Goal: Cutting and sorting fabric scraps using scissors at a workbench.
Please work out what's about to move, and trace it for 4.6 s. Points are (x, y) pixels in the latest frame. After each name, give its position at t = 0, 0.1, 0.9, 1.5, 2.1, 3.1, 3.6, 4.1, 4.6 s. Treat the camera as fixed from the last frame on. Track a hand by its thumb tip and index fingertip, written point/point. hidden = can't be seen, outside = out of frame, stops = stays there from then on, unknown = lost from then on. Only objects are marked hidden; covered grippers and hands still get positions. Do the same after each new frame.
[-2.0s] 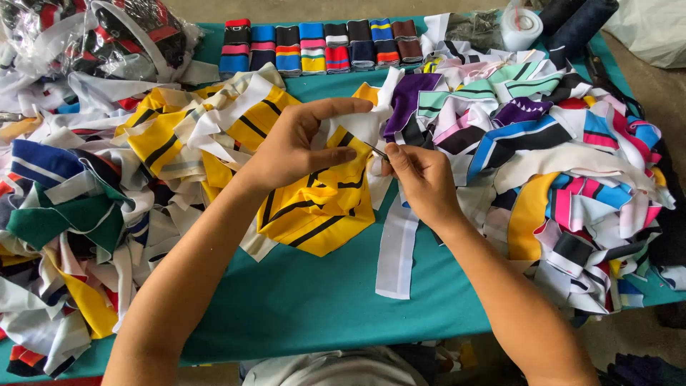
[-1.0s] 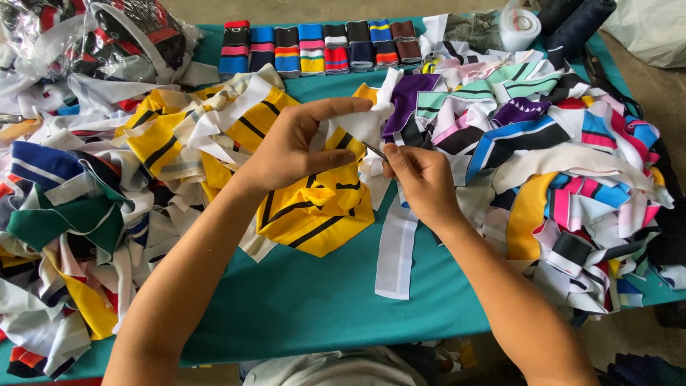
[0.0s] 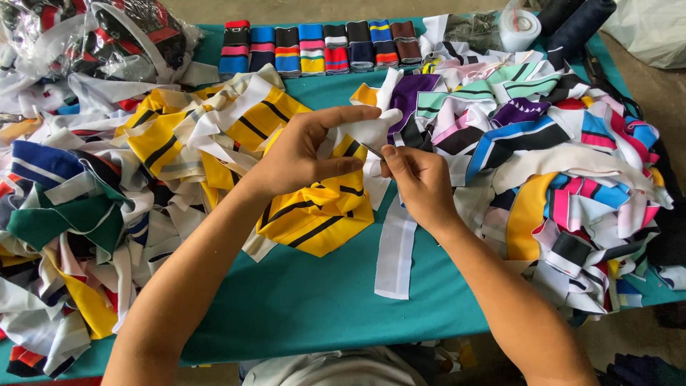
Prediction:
yellow fabric strip with black stripes and white trim: (318, 204) (318, 204) (321, 205) (318, 208) (319, 210) (318, 210) (319, 207) (323, 191) (346, 187)
red-handled thread snips: (378, 154) (379, 154) (379, 157) (374, 157) (374, 158) (373, 156) (374, 153) (382, 168) (450, 131)
left hand: (364, 164)/(378, 108) (364, 163)/(376, 107) (366, 173)/(382, 116) (369, 177)/(388, 122) (371, 184)/(393, 127) (372, 186)/(393, 126) (369, 178)/(386, 108) (342, 126)/(338, 74) (347, 135)/(345, 95)
right hand: (389, 148)/(381, 183) (388, 147)/(382, 182) (383, 146)/(376, 179) (386, 145)/(378, 180) (383, 146)/(373, 178) (383, 147)/(376, 179) (386, 146)/(370, 174) (361, 188)/(370, 194) (412, 150)/(406, 140)

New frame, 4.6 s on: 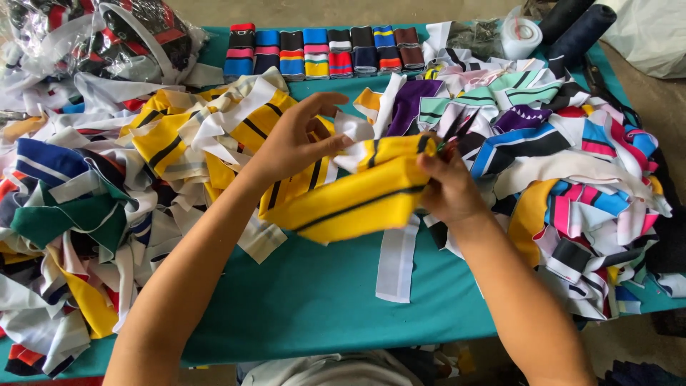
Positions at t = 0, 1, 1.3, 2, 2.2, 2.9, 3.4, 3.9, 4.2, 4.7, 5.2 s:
yellow fabric strip with black stripes and white trim: (348, 191) (378, 110) (361, 125) (352, 122) (348, 132) (335, 136) (338, 133) (336, 135) (337, 133) (330, 127) (332, 129)
red-handled thread snips: (452, 137) (501, 127) (453, 148) (426, 157) (412, 163) (401, 165) (414, 164) (408, 166) (398, 166) (374, 171) (373, 171)
left hand: (350, 139)/(348, 99) (321, 92)/(324, 83) (384, 132)/(419, 162) (345, 115)/(356, 116) (359, 142)/(374, 144) (357, 158)/(351, 154) (326, 139)/(340, 157) (319, 133)/(331, 137) (355, 157)/(345, 140) (350, 164)/(336, 140) (355, 172)/(340, 146)
right hand: (414, 155)/(409, 145) (481, 110)/(465, 115) (419, 146)/(418, 185) (392, 149)/(405, 190) (380, 157)/(395, 190) (374, 164)/(377, 174) (387, 158)/(385, 165) (378, 162)/(378, 168) (376, 158)/(383, 181) (382, 162)/(386, 198) (377, 159)/(378, 192)

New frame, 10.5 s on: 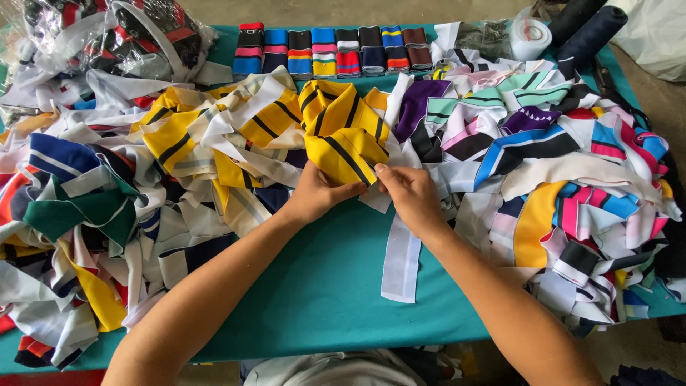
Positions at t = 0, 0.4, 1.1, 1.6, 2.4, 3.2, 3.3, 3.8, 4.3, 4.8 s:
yellow fabric strip with black stripes and white trim: (344, 133) (345, 134) (345, 135) (342, 131) (345, 135) (325, 133) (332, 139) (339, 150) (334, 146) (330, 148)
red-handled thread snips: (375, 170) (375, 171) (375, 170) (418, 149) (383, 171) (411, 138) (437, 119) (403, 134) (396, 153) (395, 159)
left hand: (370, 185)/(358, 157) (371, 188)/(362, 159) (372, 191)/(365, 163) (367, 181)/(353, 149) (348, 155)/(327, 115) (328, 153)/(380, 154) (332, 174)/(365, 186) (322, 134)/(337, 115) (345, 150)/(354, 134) (346, 155)/(356, 141)
right hand: (375, 165)/(379, 195) (376, 164)/(381, 196) (379, 166)/(379, 193) (404, 143)/(405, 165) (361, 178)/(370, 187) (389, 156)/(413, 164) (416, 129)/(419, 138) (392, 146)/(395, 144) (385, 160)/(385, 144) (384, 163)/(382, 146)

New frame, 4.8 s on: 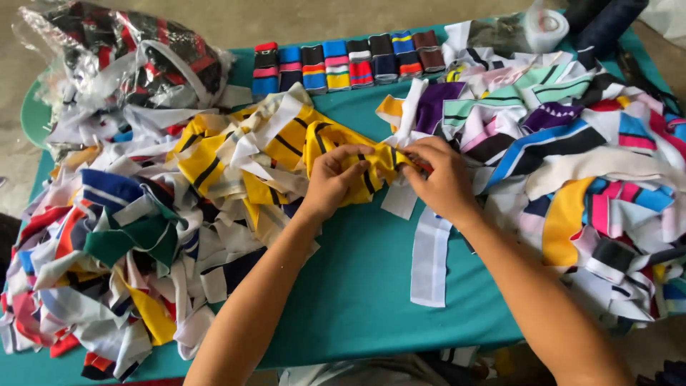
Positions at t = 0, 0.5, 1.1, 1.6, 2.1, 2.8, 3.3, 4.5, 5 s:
yellow fabric strip with black stripes and white trim: (352, 157) (350, 161) (352, 158) (361, 160) (367, 150) (364, 142) (359, 149) stops
red-handled thread snips: (416, 162) (414, 158) (417, 160) (428, 156) (398, 166) (403, 153) (398, 162) stops
left hand: (368, 162)/(378, 149) (362, 157)/(365, 137) (371, 160)/(371, 137) (368, 153)/(364, 129) (379, 156)/(373, 125) (358, 144)/(346, 107) (383, 157)/(374, 117) stops
right hand: (406, 166)/(403, 150) (394, 163)/(406, 148) (395, 163)/(397, 153) (413, 154)/(411, 146) (403, 159)/(405, 196) (415, 154)/(414, 189) (408, 156)/(409, 193) (408, 153)/(406, 190) (405, 149)/(399, 186)

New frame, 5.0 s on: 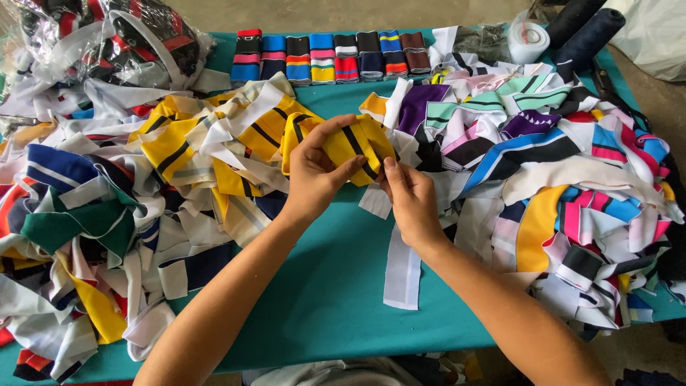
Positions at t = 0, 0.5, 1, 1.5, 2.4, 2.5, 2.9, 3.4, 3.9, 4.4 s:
yellow fabric strip with black stripes and white trim: (343, 146) (344, 149) (346, 151) (347, 152) (350, 155) (350, 155) (352, 158) stops
red-handled thread snips: (382, 163) (383, 164) (385, 163) (386, 164) (389, 169) (390, 168) (390, 168) (388, 167) (390, 169) (417, 150)
left hand: (363, 158)/(350, 113) (367, 162)/(354, 116) (372, 170)/(361, 120) (374, 172)/(362, 118) (377, 183)/(369, 120) (378, 184)/(370, 121) (378, 189)/(370, 118) (376, 191)/(368, 117) (378, 193)/(372, 120) (364, 184)/(364, 126)
right hand: (385, 150)/(378, 187) (388, 157)/(385, 191) (389, 156)/(385, 190) (393, 156)/(383, 186) (393, 155)/(384, 182) (394, 153)/(387, 188) (394, 152)/(389, 190) (394, 153)/(391, 193) (396, 155)/(390, 186) (389, 144)/(392, 142)

